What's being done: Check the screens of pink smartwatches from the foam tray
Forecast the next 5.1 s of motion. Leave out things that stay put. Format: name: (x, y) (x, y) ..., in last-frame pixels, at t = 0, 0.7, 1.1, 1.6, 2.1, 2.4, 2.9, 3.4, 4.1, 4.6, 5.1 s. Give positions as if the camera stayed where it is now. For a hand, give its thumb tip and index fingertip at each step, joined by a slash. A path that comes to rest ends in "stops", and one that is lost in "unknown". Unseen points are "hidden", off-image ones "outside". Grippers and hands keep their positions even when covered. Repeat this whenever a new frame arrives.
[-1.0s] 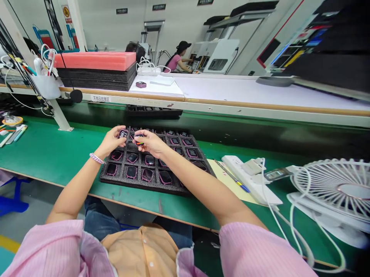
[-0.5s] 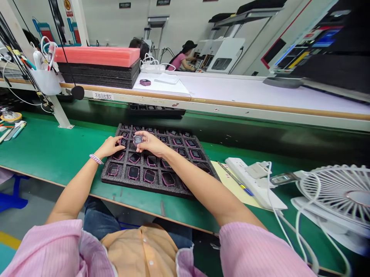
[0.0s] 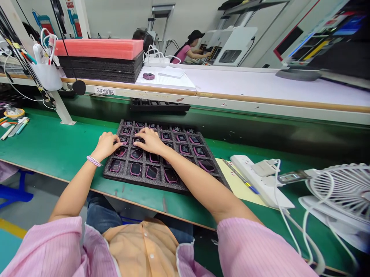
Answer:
pink smartwatch: (120, 152) (121, 151) (133, 132) (167, 102) (165, 106) (165, 104) (167, 103) stops
pink smartwatch: (136, 155) (135, 152) (159, 127) (187, 105) (190, 103) (186, 105) (192, 105) stops
left hand: (121, 143)/(118, 143) (123, 150)/(117, 149) (134, 135)/(134, 132) (181, 107)/(171, 96) (173, 110)/(167, 96) (172, 110)/(169, 93) (179, 107)/(171, 94) (182, 106)/(171, 92) (180, 109)/(171, 93) (182, 107)/(172, 92) (186, 104)/(172, 91)
right hand: (135, 143)/(135, 138) (134, 156)/(135, 153) (155, 126)/(152, 124) (193, 105)/(188, 92) (196, 104)/(189, 91) (192, 107)/(185, 93) (198, 106)/(192, 92) (203, 106)/(194, 93) (205, 106)/(195, 92) (199, 107)/(193, 93) (202, 106)/(194, 93)

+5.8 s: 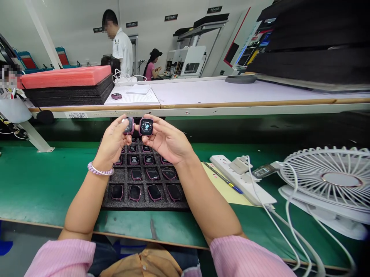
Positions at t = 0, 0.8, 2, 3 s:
pink smartwatch: (128, 125) (134, 128) stops
left hand: (133, 118)/(128, 115) (135, 130)/(134, 118) (139, 133)/(135, 117) (137, 130)/(136, 117)
right hand: (148, 124)/(145, 117) (147, 132)/(147, 118) (145, 136)/(147, 117) (146, 131)/(148, 118)

